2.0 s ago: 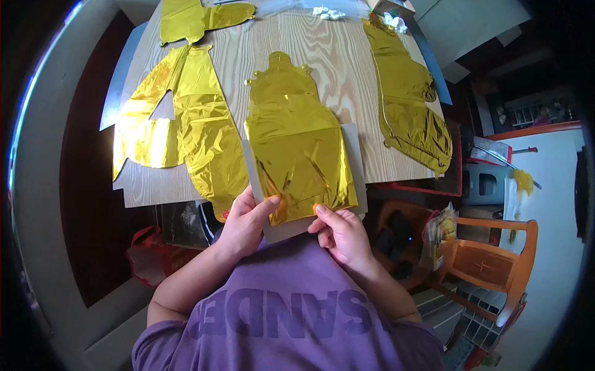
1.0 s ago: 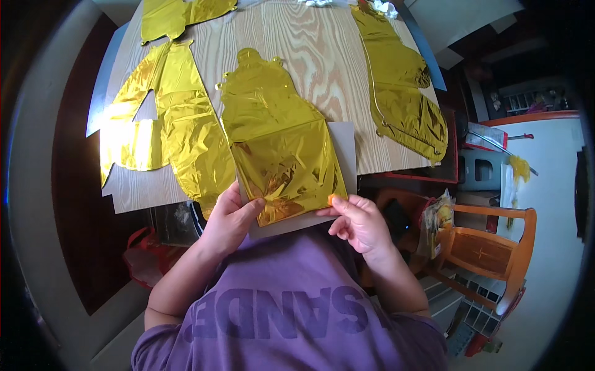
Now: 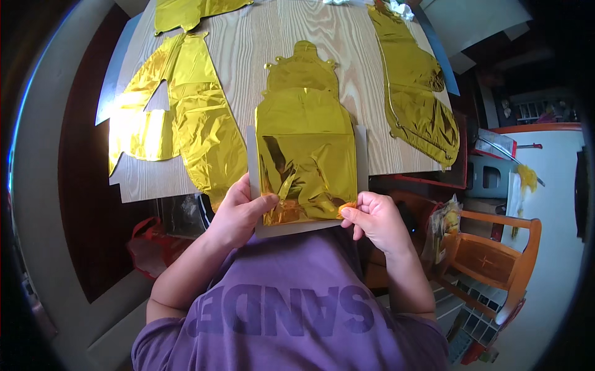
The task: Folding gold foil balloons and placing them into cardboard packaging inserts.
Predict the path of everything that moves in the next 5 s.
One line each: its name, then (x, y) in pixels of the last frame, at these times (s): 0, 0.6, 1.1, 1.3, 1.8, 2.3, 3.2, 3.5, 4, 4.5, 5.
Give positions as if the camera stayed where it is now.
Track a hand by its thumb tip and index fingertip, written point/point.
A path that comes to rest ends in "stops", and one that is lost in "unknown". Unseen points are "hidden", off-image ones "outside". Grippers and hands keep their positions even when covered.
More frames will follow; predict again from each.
folded gold foil balloon: (305, 147) (306, 149) (306, 148) (305, 148) (305, 147) (316, 160) (310, 165) (314, 165) (315, 169) (315, 188) (313, 201)
grey cardboard insert: (308, 181) (308, 183) (309, 183) (308, 183) (309, 186) (314, 205) (313, 209) (313, 207) (314, 207) (313, 211) (312, 217)
left hand: (277, 196)/(277, 173) (274, 198)/(277, 175) (275, 199)/(279, 177) (275, 200)/(279, 176) (275, 197)/(280, 181) (272, 195)/(279, 186) (272, 191)/(273, 152) (277, 181)/(275, 156) (273, 174)/(263, 132) (273, 180)/(275, 160) (273, 182)/(269, 183)
right hand: (342, 208)/(343, 212) (362, 212)/(365, 193) (352, 204)/(349, 191) (348, 204)/(344, 187) (352, 200)/(348, 192) (360, 186)/(355, 176) (363, 170)/(362, 159) (357, 169)/(363, 161) (359, 170)/(371, 139) (361, 190)/(360, 175) (361, 194)/(362, 189)

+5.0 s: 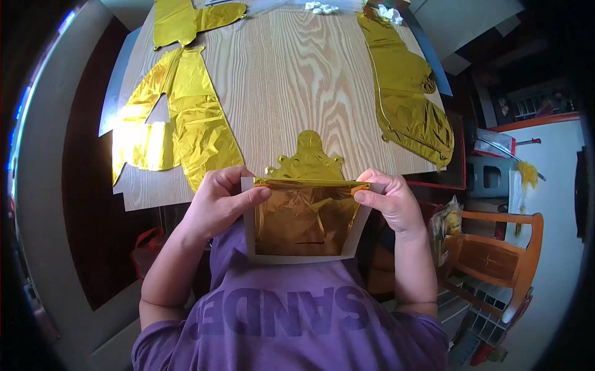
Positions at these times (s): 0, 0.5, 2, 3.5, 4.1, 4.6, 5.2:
folded gold foil balloon: (308, 206) (324, 224) (301, 186) (317, 164) (310, 156) (308, 157) (304, 156)
grey cardboard insert: (308, 221) (325, 221) (303, 193) (314, 164) (311, 164) (307, 164) (301, 163)
left hand: (268, 188)/(266, 189) (270, 164)/(272, 177) (310, 140)/(296, 152) (325, 147)/(331, 119) (332, 111)/(321, 117) (326, 112)/(309, 110) (319, 120)/(308, 112)
right hand: (355, 197)/(356, 193) (393, 173)/(377, 172) (346, 213)/(350, 201) (352, 185)/(370, 162) (348, 184)/(366, 162) (347, 182)/(354, 168) (338, 181)/(344, 166)

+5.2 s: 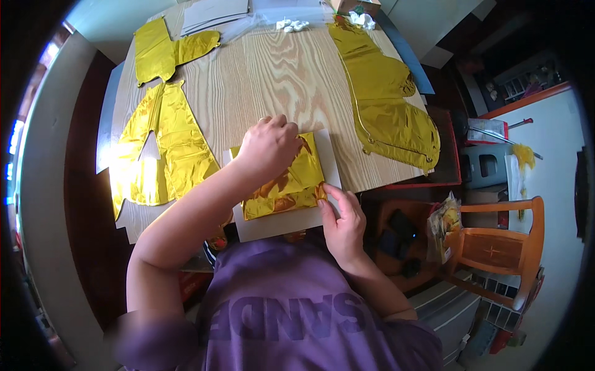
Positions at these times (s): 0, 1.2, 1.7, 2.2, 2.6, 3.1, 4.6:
folded gold foil balloon: (288, 181) (274, 176) (272, 176) (275, 173) (275, 173) (275, 178) (282, 160)
grey cardboard insert: (287, 187) (280, 188) (278, 187) (278, 187) (278, 187) (279, 182) (285, 173)
left hand: (300, 143)/(289, 137) (248, 151)/(249, 134) (233, 153)/(230, 143) (272, 184)/(265, 147) (285, 165)/(289, 131) (290, 159)/(301, 131) (284, 175)/(265, 130)
right hand: (324, 201)/(328, 185) (274, 241)/(263, 203) (272, 241)/(257, 203) (266, 236)/(263, 195) (284, 233)/(271, 196) (290, 231)/(271, 204) (286, 166)/(301, 125)

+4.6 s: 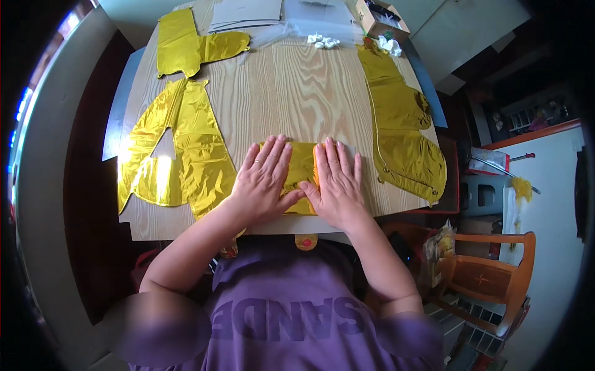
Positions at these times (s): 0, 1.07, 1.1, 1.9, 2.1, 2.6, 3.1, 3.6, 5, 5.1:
folded gold foil balloon: (299, 176) (301, 180) (302, 181) (306, 183) (308, 179) (303, 183) (296, 183) (304, 175) (312, 170) (313, 171)
grey cardboard insert: (301, 189) (305, 190) (305, 191) (383, 236) (417, 225) (330, 93) (296, 134) stops
left hand: (299, 191)/(287, 144) (278, 205)/(289, 165) (274, 214)/(287, 175) (271, 181)/(277, 169) (275, 179)/(279, 164) (269, 201)/(278, 180) (267, 209)/(273, 186) (261, 155)/(278, 119) (272, 141)/(280, 126) (275, 139)/(277, 126)
right hand: (303, 183)/(322, 144) (350, 222)/(343, 229) (350, 222)/(343, 229) (432, 259)/(429, 269) (466, 250)/(459, 259) (364, 117)/(364, 129) (336, 201)/(331, 169) (345, 163)/(333, 144) (347, 177)/(331, 163) (346, 182)/(332, 165)

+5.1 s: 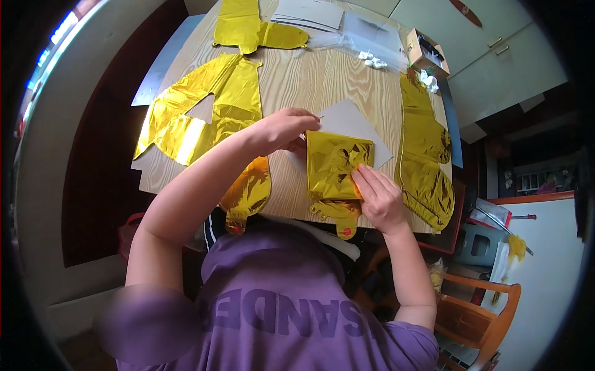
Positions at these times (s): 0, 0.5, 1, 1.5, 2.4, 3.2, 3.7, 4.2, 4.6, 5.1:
folded gold foil balloon: (338, 173) (340, 179) (337, 163) (334, 163) (335, 177) (333, 177) (331, 176) (325, 175) (325, 174) (335, 172)
grey cardboard insert: (341, 130) (341, 130) (337, 134) (328, 152) (338, 170) (331, 173) stops
left hand: (312, 133)/(315, 123) (313, 150)/(320, 130) (303, 142)/(301, 122) (304, 180)/(300, 141) (309, 148)/(314, 136) (308, 136)/(306, 125) (309, 133)/(303, 126) (294, 133)/(295, 116) (306, 158)/(310, 134) (309, 188)/(311, 144)
right hand: (365, 190)/(357, 171) (372, 158)/(377, 138) (360, 120)/(360, 130) (357, 123)/(363, 131) (362, 150)/(374, 143) (314, 161)/(328, 132) (312, 161)/(326, 131) (312, 167)/(325, 134) (311, 166)/(325, 131) (370, 145)/(374, 125)

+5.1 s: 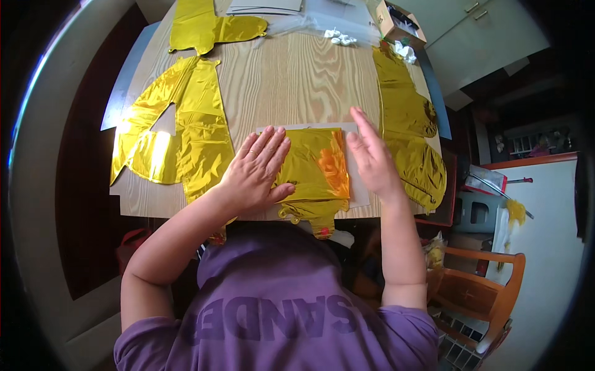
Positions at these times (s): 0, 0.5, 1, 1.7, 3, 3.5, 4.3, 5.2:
left hand: (289, 186)/(285, 139) (292, 186)/(289, 140) (292, 180)/(289, 137) (307, 179)/(303, 129) (318, 166)/(329, 134) stops
right hand: (349, 132)/(352, 108) (363, 165)/(368, 171) (300, 159)/(308, 125) (331, 147)/(340, 121) (344, 186)/(340, 192) (338, 178)/(337, 188) (344, 177)/(341, 186) (340, 179)/(338, 180)

